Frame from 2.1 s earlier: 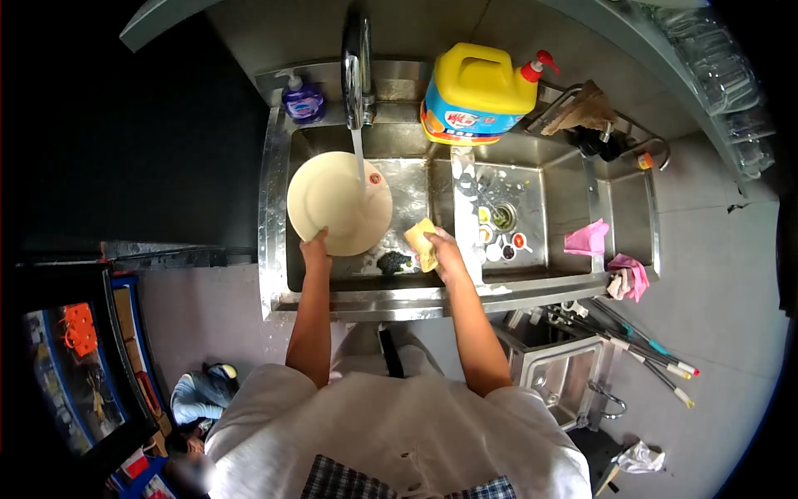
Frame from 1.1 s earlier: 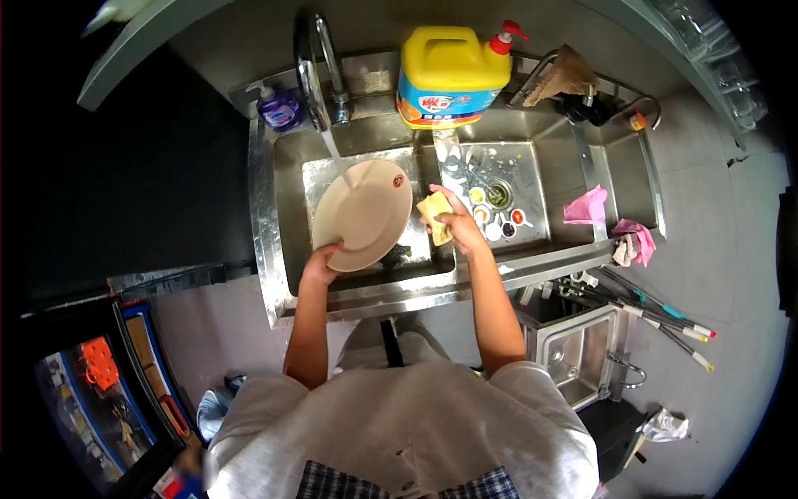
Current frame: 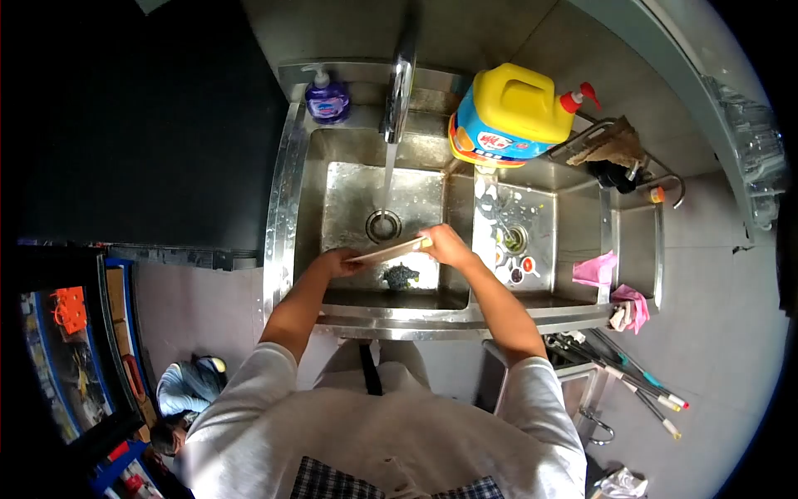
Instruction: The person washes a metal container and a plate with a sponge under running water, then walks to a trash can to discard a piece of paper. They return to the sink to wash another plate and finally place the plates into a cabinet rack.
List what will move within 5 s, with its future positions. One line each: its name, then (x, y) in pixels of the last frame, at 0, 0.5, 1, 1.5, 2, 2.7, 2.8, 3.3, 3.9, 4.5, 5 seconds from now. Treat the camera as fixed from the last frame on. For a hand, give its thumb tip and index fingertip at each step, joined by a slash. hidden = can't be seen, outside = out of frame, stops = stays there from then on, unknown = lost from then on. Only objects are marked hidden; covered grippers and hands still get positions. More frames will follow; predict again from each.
cream plate with red logo: (390, 249) (388, 230) (380, 222) (392, 218) (397, 204) (379, 219) (377, 223) (381, 212) (381, 198) (365, 198) (362, 207)
yellow and green sponge: (425, 242) (406, 225) (423, 206) (430, 217) (452, 239) (376, 224) (406, 216) (415, 218) (492, 227) (491, 250) (491, 250)
left hand: (358, 251)/(365, 256) (385, 248)/(384, 237) (372, 229)/(369, 223) (376, 215)/(375, 207) (366, 201)/(368, 196) (350, 226)/(351, 219) (350, 229)/(351, 224) (350, 221)/(351, 216) (346, 222)/(351, 213) (334, 229)/(342, 219) (324, 225)/(315, 223)
right hand: (417, 250)/(418, 241) (403, 230)/(403, 227) (422, 197)/(425, 186) (439, 207)/(433, 198) (460, 229)/(460, 219) (368, 240)/(372, 209) (396, 222)/(407, 198) (405, 232)/(404, 210) (488, 234)/(501, 214) (421, 199)/(415, 194) (402, 202)/(401, 194)

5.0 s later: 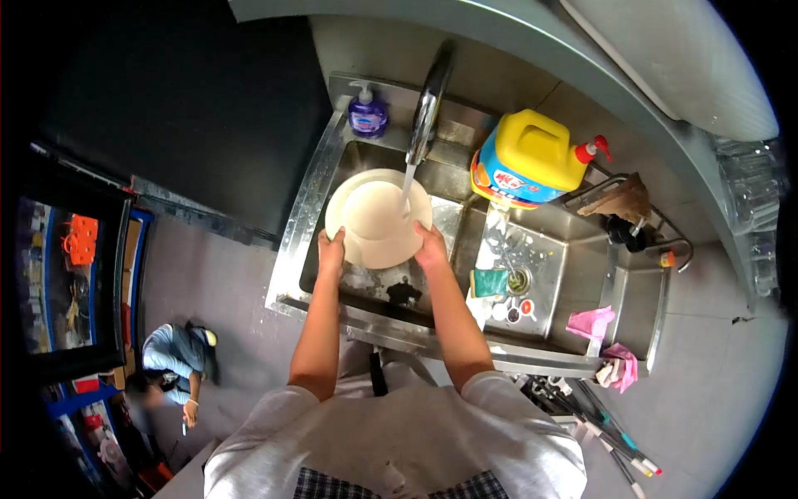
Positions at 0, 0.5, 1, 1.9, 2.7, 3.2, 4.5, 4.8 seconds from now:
cream plate with red logo: (379, 218) (401, 227) (400, 228) (371, 209) (384, 232) (392, 238) (387, 224) (378, 228)
chrome faucet handle: (424, 147) (424, 147) (424, 147) (424, 147) hidden hidden (427, 166) (434, 157)
left hand: (342, 227)/(334, 224) (376, 210)/(385, 222) (370, 226)/(376, 216) (364, 240)/(356, 224) (362, 253)/(359, 240) (356, 249)/(361, 240) (371, 253)/(366, 239) (358, 257)/(352, 237)
right hand: (416, 221)/(416, 214) (411, 237)/(412, 228) (393, 261)/(392, 248) (378, 234)/(397, 215) (350, 219)/(353, 195) (371, 247)/(374, 219) (422, 176)/(430, 168) (424, 151)/(432, 156)

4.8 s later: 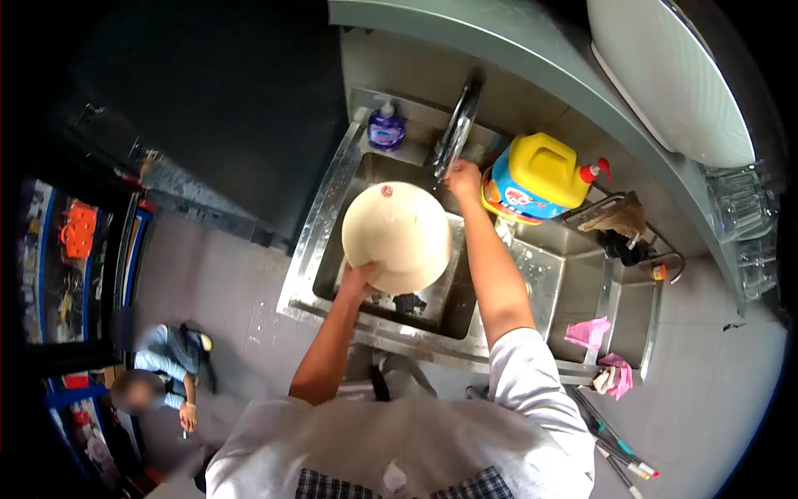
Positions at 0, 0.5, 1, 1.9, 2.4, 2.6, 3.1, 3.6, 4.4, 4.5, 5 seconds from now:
cream plate with red logo: (397, 237) (386, 241) (382, 253) (395, 297) (437, 289) (437, 284) (376, 318) (231, 316) (54, 231) (53, 222) (45, 201)
left hand: (377, 264)/(370, 245) (369, 274)/(362, 249) (362, 295)/(349, 276) (359, 357)/(348, 330) (389, 349)/(391, 327) (384, 324)/(388, 306) (324, 333)/(327, 307) (212, 340)/(213, 307) (51, 273)/(51, 262) (45, 267)/(45, 255) (43, 252)/(41, 234)
right hand: (442, 166)/(448, 171) (409, 244)/(408, 239) (418, 248)/(408, 236) (433, 252)/(427, 231) (475, 262)/(478, 238) (477, 256)/(482, 234) (432, 304)/(453, 269) (269, 349)/(274, 309) (67, 208)/(80, 188) (71, 194)/(81, 175) (61, 173)/(67, 153)

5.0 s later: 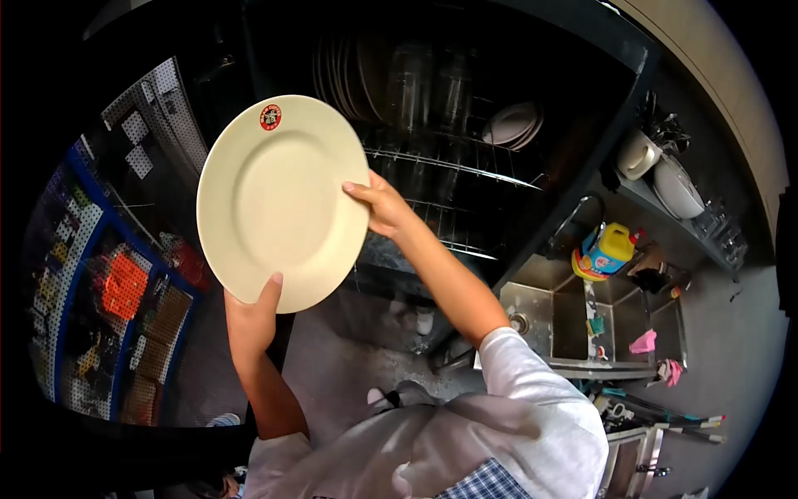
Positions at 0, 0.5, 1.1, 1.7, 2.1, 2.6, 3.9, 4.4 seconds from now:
cream plate with red logo: (283, 203) (291, 188) (283, 120) (305, 96) (308, 88) (318, 102) (288, 98) (312, 86)
left hand: (276, 275)/(260, 247) (289, 251)/(273, 225) (273, 175)/(257, 154) (300, 136)/(284, 119) (298, 124)/(284, 102) (306, 114)/(295, 84) (279, 132)/(265, 116) (303, 120)/(289, 104)
right hand: (343, 184)/(334, 167) (340, 167)/(344, 159) (339, 110)/(358, 100) (341, 107)/(353, 89) (354, 108)/(348, 89) (346, 81)/(346, 74) (345, 58)/(357, 49) (300, 83)/(309, 63)

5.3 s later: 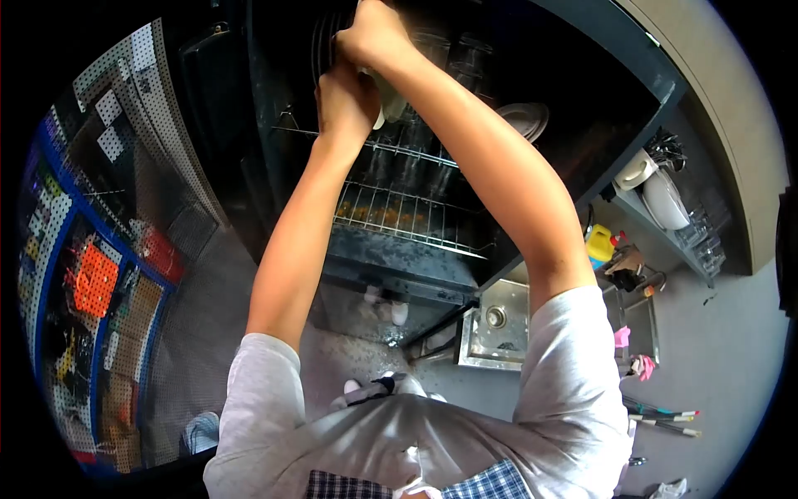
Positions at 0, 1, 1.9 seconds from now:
cream plate with red logo: (382, 97) (383, 68) hidden
left hand: (365, 72)/(362, 56) (392, 59)/(378, 57) (371, 63)/(368, 62)
right hand: (347, 18)/outside (372, 13)/outside (366, 17)/(373, 12)

